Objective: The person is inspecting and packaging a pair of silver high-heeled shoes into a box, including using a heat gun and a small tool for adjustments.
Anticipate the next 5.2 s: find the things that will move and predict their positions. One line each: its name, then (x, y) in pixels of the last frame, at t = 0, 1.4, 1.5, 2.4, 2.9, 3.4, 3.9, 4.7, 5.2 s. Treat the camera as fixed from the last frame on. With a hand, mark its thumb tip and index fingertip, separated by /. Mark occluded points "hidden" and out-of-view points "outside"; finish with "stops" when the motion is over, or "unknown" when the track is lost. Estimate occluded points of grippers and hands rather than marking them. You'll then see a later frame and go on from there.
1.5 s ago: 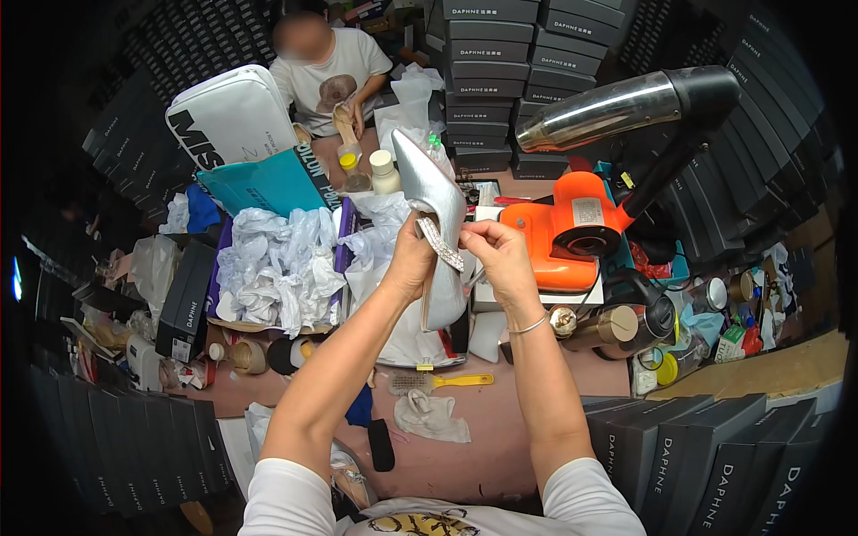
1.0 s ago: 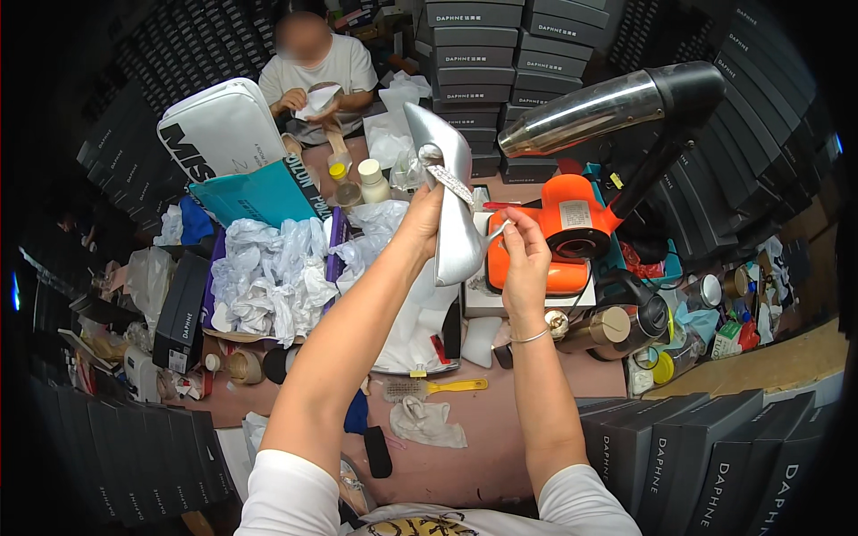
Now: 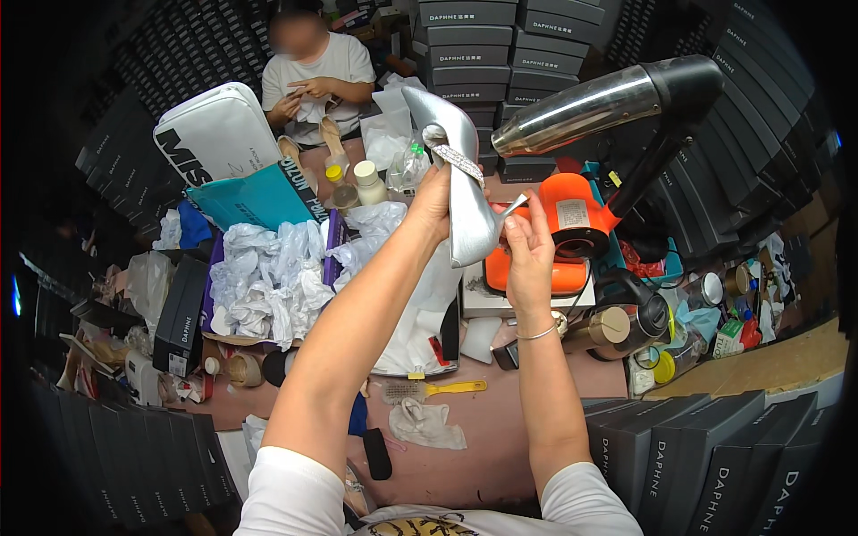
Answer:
silver high-heeled shoe with rhinestone strap: (464, 181) (358, 394) (354, 399) (351, 412) (351, 419) (352, 417) (358, 421) (352, 420) (347, 422)
left hand: (461, 150)/(473, 161) (356, 381)/(355, 351) (349, 385)/(349, 354) (349, 395)/(349, 361) (344, 400)/(347, 368) (342, 397)/(344, 365) (349, 401)/(347, 368) (337, 401)/(338, 370) (333, 403)/(342, 373)
right hand: (509, 219)/(525, 192) (383, 397)/(382, 391) (381, 404)/(380, 398) (373, 409)/(373, 408) (371, 421)/(374, 420) (370, 423)/(375, 423) (375, 424)/(376, 421) (374, 423)/(371, 413) (368, 416)/(367, 410)

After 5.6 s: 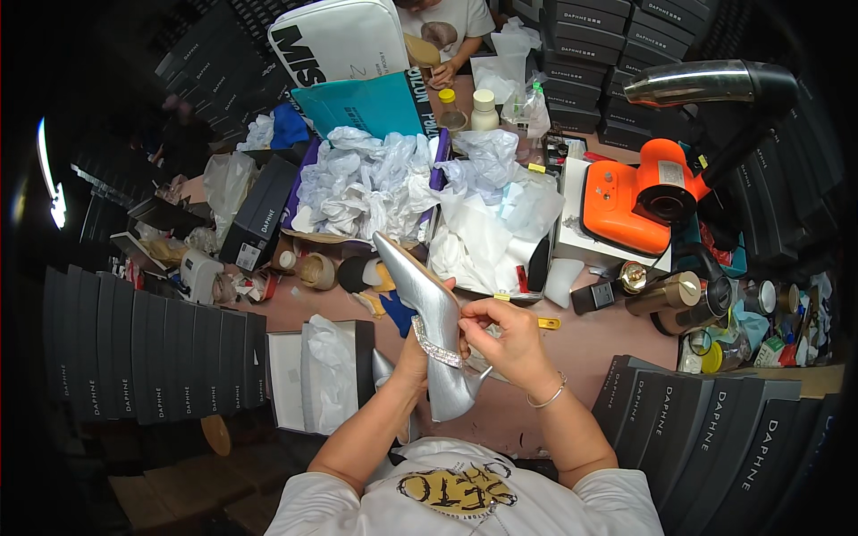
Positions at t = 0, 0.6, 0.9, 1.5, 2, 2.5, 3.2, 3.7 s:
silver high-heeled shoe with rhinestone strap: (437, 328) (437, 329) (445, 332) (455, 330) (454, 325) (461, 330) (459, 331) (453, 332)
left hand: (443, 309)/(447, 282) (447, 300)/(472, 309) (458, 306)/(482, 305) (462, 317)/(481, 317) (457, 316)/(474, 319) (463, 319)/(466, 292) (467, 323)/(465, 294) (462, 322)/(459, 294)
right hand: (465, 324)/(465, 313) (488, 306)/(481, 301) (481, 334)/(479, 321) (481, 344)/(475, 333) (488, 337)/(487, 325) (483, 338)/(487, 335) (480, 343)/(486, 339) (475, 347)/(480, 343)

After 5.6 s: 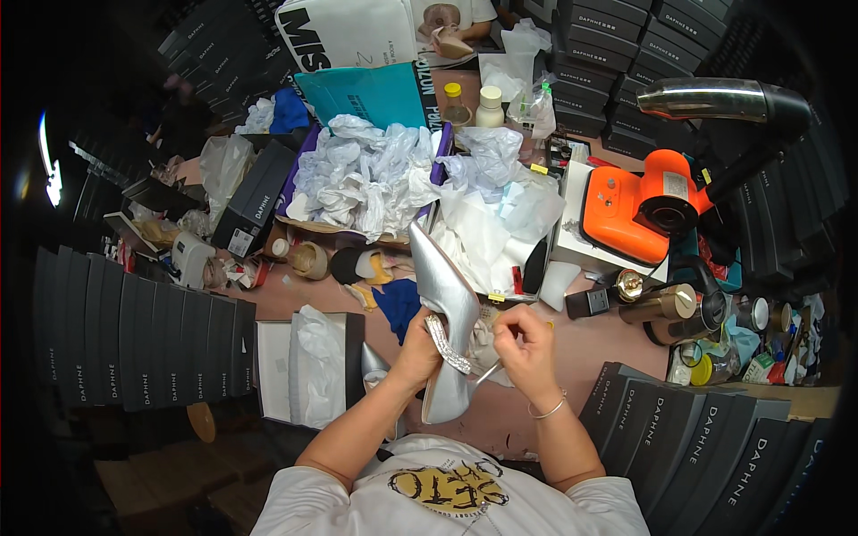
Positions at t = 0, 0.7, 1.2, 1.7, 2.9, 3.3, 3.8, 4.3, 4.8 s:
silver high-heeled shoe with rhinestone strap: (450, 324) (555, 160) (591, 134) (594, 128) (599, 130) (600, 129) (558, 176) (390, 404) (374, 440)
left hand: (461, 322)/(457, 302) (560, 137)/(572, 151) (601, 111)/(614, 131) (599, 103)/(614, 124) (604, 104)/(610, 120) (605, 103)/(610, 116) (567, 159)/(583, 173) (368, 389)/(407, 399) (362, 434)/(391, 430)
right hand: (502, 325)/(502, 327) (535, 350)/(549, 331) unknown

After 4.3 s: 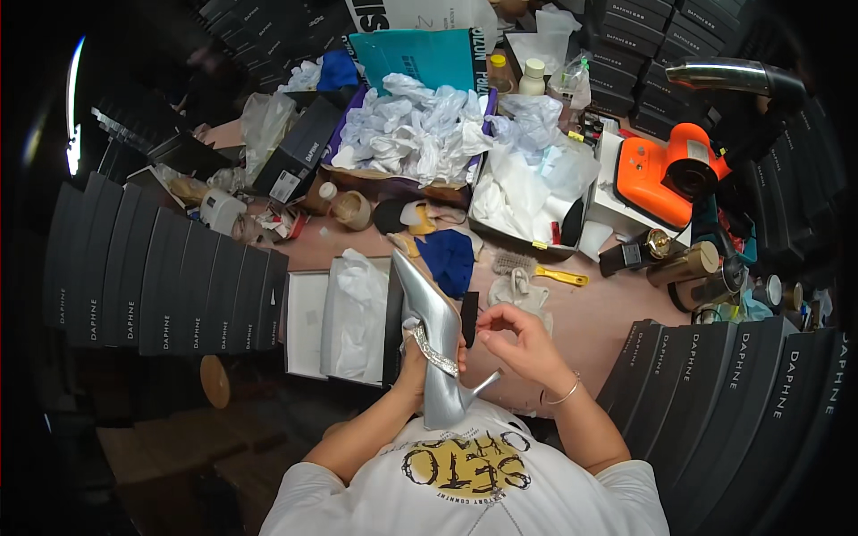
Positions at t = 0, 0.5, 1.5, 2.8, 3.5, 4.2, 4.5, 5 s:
silver high-heeled shoe with rhinestone strap: (440, 340) (422, 378) (393, 374) (433, 370) stops
left hand: (420, 322)/(456, 337) (412, 368)/(439, 369) (381, 361)/(410, 358) (431, 384)/(416, 337) (431, 396)/(419, 335) (429, 398)/(428, 329) stops
right hand: (485, 332)/(484, 324) (440, 384)/(446, 378) (409, 384)/(415, 375) (439, 326)/(440, 293) (435, 338)/(436, 297) (435, 341)/(433, 300) (439, 347)/(436, 303) (441, 346)/(436, 303)

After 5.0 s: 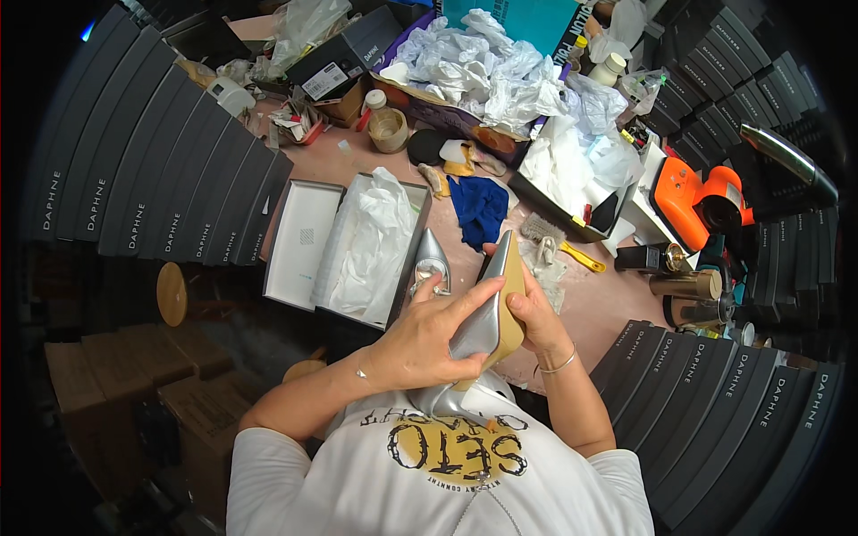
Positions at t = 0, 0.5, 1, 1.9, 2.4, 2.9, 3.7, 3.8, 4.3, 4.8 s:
left hand: (477, 360)/(499, 281) (475, 355)/(506, 297) (474, 355)/(501, 298) (473, 353)/(500, 298) (480, 349)/(503, 300) (473, 356)/(496, 298) (475, 347)/(482, 282) (476, 351)/(486, 282) (478, 348)/(484, 275) (480, 347)/(483, 274)

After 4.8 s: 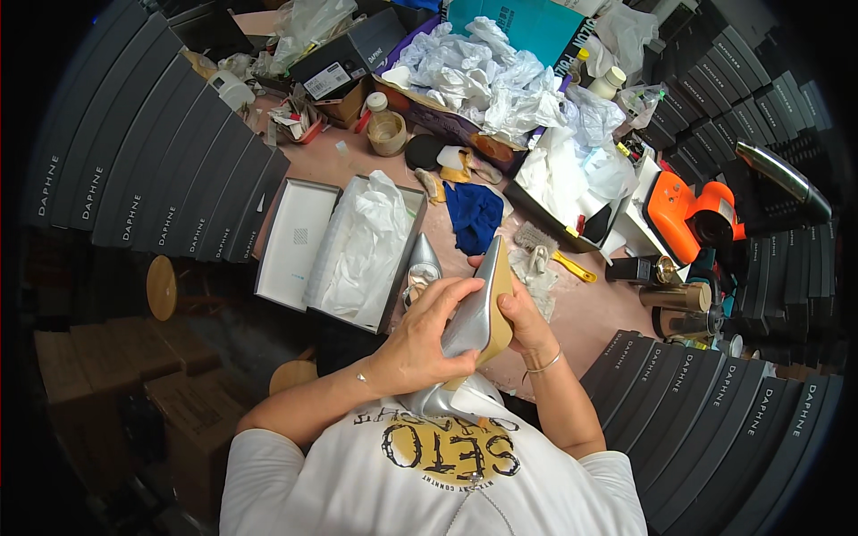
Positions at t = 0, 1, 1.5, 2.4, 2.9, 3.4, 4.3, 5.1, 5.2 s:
silver high-heeled shoe with rhinestone strap: (476, 327) (472, 329) (467, 330) (468, 328) (430, 283) (430, 286) (398, 294) (416, 304) (418, 308)
small thread snips: hidden hidden hidden hidden hidden hidden (501, 283) (485, 312) (473, 322)
left hand: (474, 352)/(480, 281) (467, 356)/(480, 286) (460, 361)/(483, 276) (443, 314)/(431, 245) (429, 289)/(436, 268) (425, 294)/(423, 269) (378, 286)/(419, 300) (409, 304)/(446, 310) (412, 308)/(446, 319)
right hand: (504, 297)/(473, 260) (494, 298)/(468, 266) (489, 301)/(469, 264) (501, 296)/(469, 256) (475, 295)/(473, 277) (455, 303)/(454, 296) (501, 287)/(505, 274) (496, 318)/(493, 294) (474, 336)/(477, 303)

